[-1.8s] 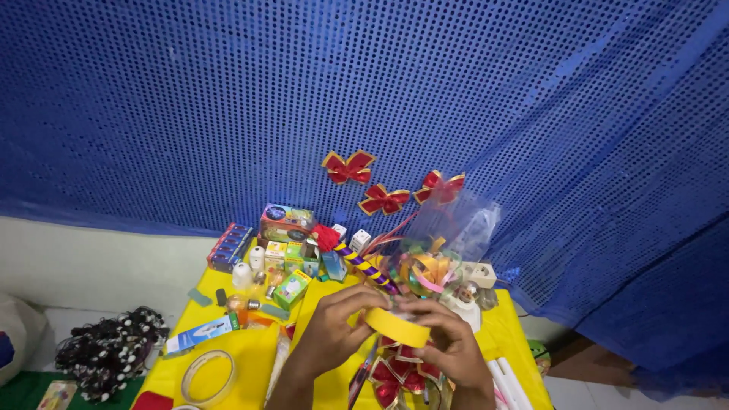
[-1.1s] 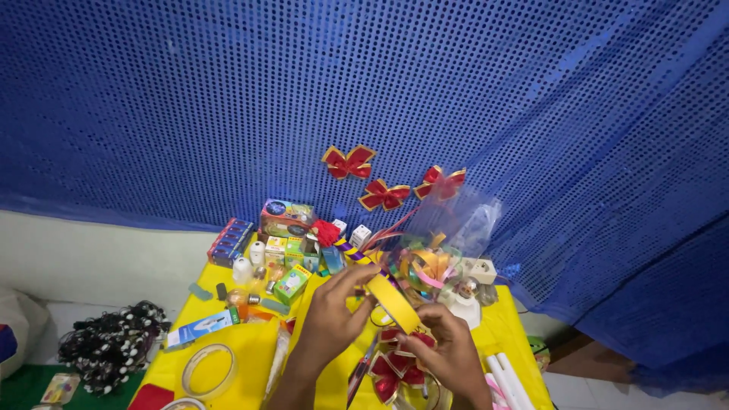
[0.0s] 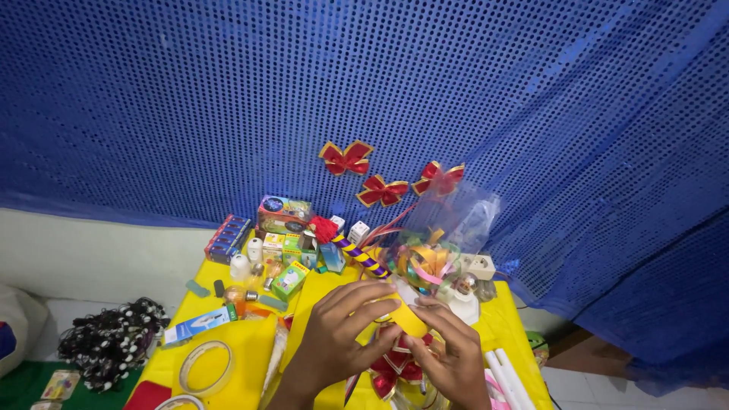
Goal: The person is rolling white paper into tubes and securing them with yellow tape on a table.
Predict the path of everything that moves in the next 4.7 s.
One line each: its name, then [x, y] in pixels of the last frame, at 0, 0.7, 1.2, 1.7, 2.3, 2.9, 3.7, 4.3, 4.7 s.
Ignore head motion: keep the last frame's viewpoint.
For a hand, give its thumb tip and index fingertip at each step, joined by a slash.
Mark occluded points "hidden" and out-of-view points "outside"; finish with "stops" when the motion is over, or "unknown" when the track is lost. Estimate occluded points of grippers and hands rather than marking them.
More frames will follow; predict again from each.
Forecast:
yellow tape roll: [401, 315] [391, 315] [390, 314] [385, 321] [385, 320] [383, 318] [382, 318] [386, 318] [381, 284]
left hand: [399, 326]/[398, 306] [372, 309]/[378, 292] [375, 313]/[378, 294] [368, 309]/[379, 295] [365, 305]/[376, 294] [362, 303]/[376, 292] [358, 303]/[376, 290] [382, 333]/[387, 301] [393, 321]/[392, 310]
right hand: [405, 337]/[410, 309] [410, 341]/[412, 311] [409, 341]/[423, 326] [392, 355]/[409, 329] [394, 351]/[411, 324] [392, 349]/[409, 320] [388, 349]/[410, 321] [407, 334]/[421, 316] [414, 316]/[413, 300]

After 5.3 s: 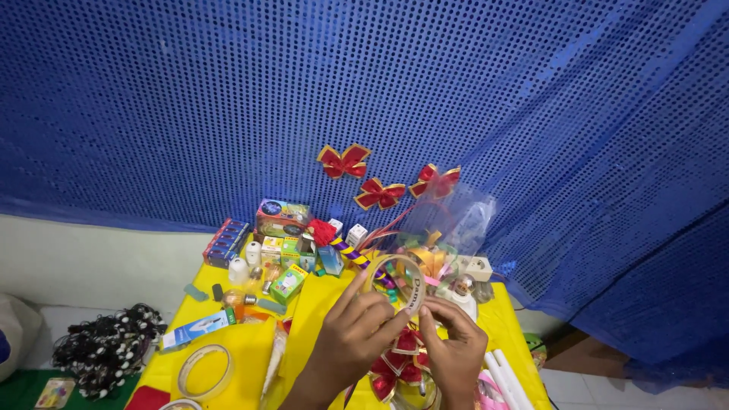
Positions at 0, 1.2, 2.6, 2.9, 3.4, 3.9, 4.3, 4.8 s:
yellow tape roll: [394, 285] [399, 287] [402, 290] [395, 292] [393, 286] [391, 297] [396, 318] outside
left hand: [399, 317]/[413, 309] [406, 322]/[418, 311] [406, 320]/[416, 316] [403, 322]/[407, 317] [403, 319]/[406, 311] [400, 334]/[401, 325] [405, 354]/[400, 340] outside/[379, 395]
right hand: [421, 309]/[421, 301] [427, 308]/[428, 300] [428, 308]/[429, 302] [423, 309]/[423, 302] [419, 309]/[420, 299] [419, 319]/[418, 317] [438, 338]/[434, 326] outside/[400, 401]

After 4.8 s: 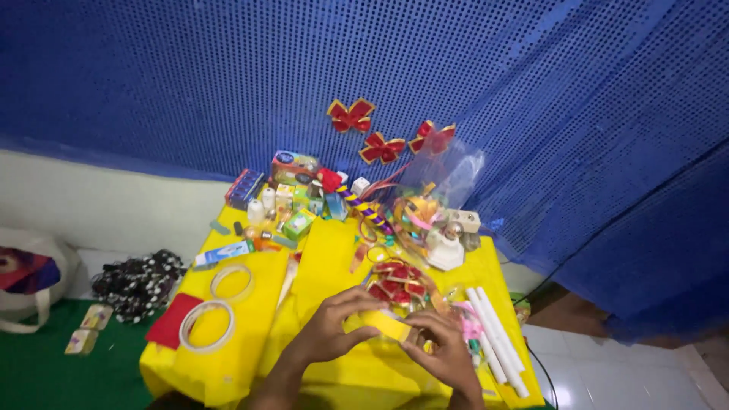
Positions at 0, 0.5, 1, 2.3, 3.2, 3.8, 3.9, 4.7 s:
yellow tape roll: [386, 326] [331, 368] [321, 385] [338, 349] stops
knife with black and red handle: [359, 315] [359, 315] [359, 315] [396, 359] [378, 378] stops
left hand: [379, 329]/[386, 303] [333, 394]/[331, 379] [322, 408]/[328, 400] [332, 365]/[342, 360] [342, 358]/[341, 371] [343, 363]/[343, 363] [344, 364]/[345, 368] [345, 367]/[346, 377]
right hand: [401, 340]/[401, 320] [342, 384]/[342, 374] [350, 377]/[341, 372] [396, 371]/[401, 363] [383, 388]/[388, 377] [385, 383]/[389, 372] stops

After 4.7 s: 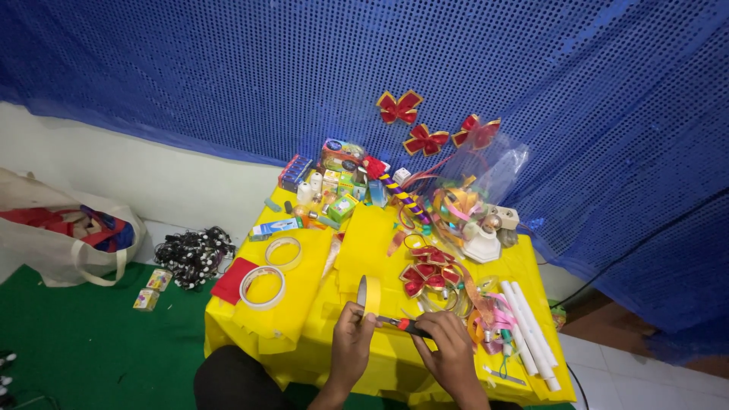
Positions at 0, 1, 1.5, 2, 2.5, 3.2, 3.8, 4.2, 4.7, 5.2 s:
yellow tape roll: [369, 296] [342, 292] [338, 273] [353, 247] [357, 253] stops
knife with black and red handle: [406, 326] [435, 313] [411, 288] [389, 276] [394, 273] stops
yellow wrapping sheet: [381, 322] [381, 322] [381, 322] [381, 322] [381, 322] [381, 322] [381, 322] [401, 317] [405, 324] [413, 285]
small piece of yellow tape: hidden hidden hidden hidden [362, 302] [381, 328] [430, 326] hidden hidden hidden
left hand: [373, 313]/[373, 323] [343, 309]/[349, 313] [344, 286]/[345, 282] [381, 265]/[366, 252] [364, 302]/[363, 304] [382, 328]/[379, 331] [373, 327]/[373, 322] [385, 325]/[393, 317] [383, 321]/[389, 318] [388, 309]/[388, 292]
right hand: [411, 333]/[416, 326] [432, 322]/[444, 314] [401, 274]/[412, 268] [378, 265]/[395, 267] [388, 307]/[383, 306] [388, 333]/[384, 333] [435, 325]/[430, 327] [450, 331]/[441, 330] [471, 335]/[458, 333] [467, 341]/[445, 337]

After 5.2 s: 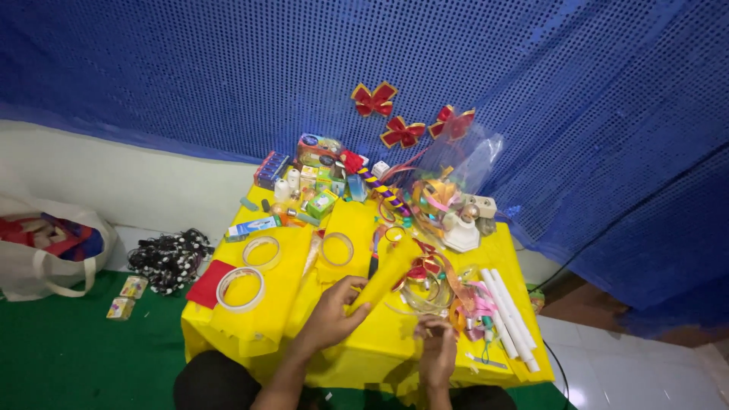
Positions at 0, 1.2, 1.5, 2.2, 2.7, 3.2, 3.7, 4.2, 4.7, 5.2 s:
yellow wrapping sheet: [379, 282] [349, 302] [344, 305] [343, 314] [347, 310] [348, 313] [343, 311] [344, 310] [366, 321] [372, 329]
small piece of yellow tape: hidden [366, 367] [365, 372] [365, 371] [353, 377] [358, 366] [363, 359] [376, 348] hidden hidden
left hand: [369, 304]/[369, 287] [365, 304]/[359, 287] [362, 305]/[358, 286] [347, 292]/[346, 272] [341, 281]/[338, 266] [348, 287]/[343, 268] [340, 287]/[332, 275] [344, 297]/[327, 281] [356, 312]/[296, 293] [360, 332]/[349, 305]
right hand: [450, 330]/[428, 328] [373, 362]/[373, 321] [372, 365]/[369, 325] [371, 362]/[370, 334] [358, 374]/[367, 337] [365, 363]/[371, 333] [369, 354]/[368, 332] [380, 342]/[377, 320] [401, 309]/[391, 308] [402, 316]/[395, 308]

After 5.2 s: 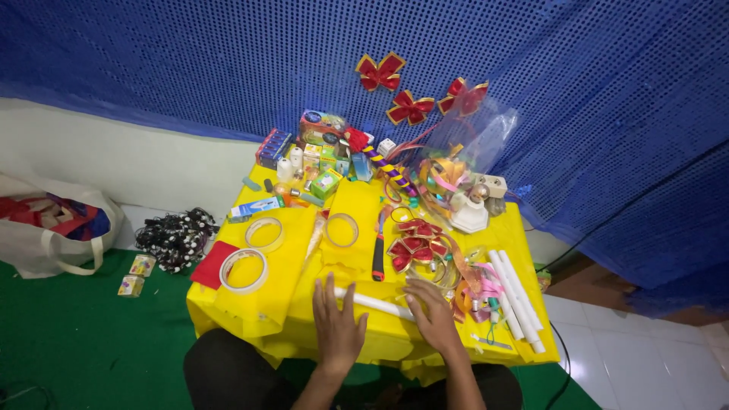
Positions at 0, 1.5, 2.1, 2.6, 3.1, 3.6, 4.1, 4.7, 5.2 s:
yellow wrapping sheet: [379, 317] [373, 325] [374, 317] [385, 312] [386, 303] [395, 294] [378, 298] [375, 295] [360, 294]
small piece of yellow tape: hidden hidden [381, 332] [395, 337] [393, 339] [399, 332] [406, 324] [405, 322] hidden
left hand: [366, 313]/[355, 286] [362, 318]/[367, 307] [363, 312]/[364, 302] [368, 315]/[376, 305] [367, 305]/[376, 297] [379, 308]/[389, 290] [371, 308]/[378, 283] [374, 297]/[379, 277] [356, 291]/[364, 274]
right hand: [409, 297]/[402, 289] [382, 341]/[376, 330] [387, 327]/[380, 320] [404, 330]/[396, 324] [402, 338]/[392, 334] [443, 319]/[418, 316] [414, 318]/[388, 302] [411, 317]/[386, 303] [418, 316]/[386, 326]

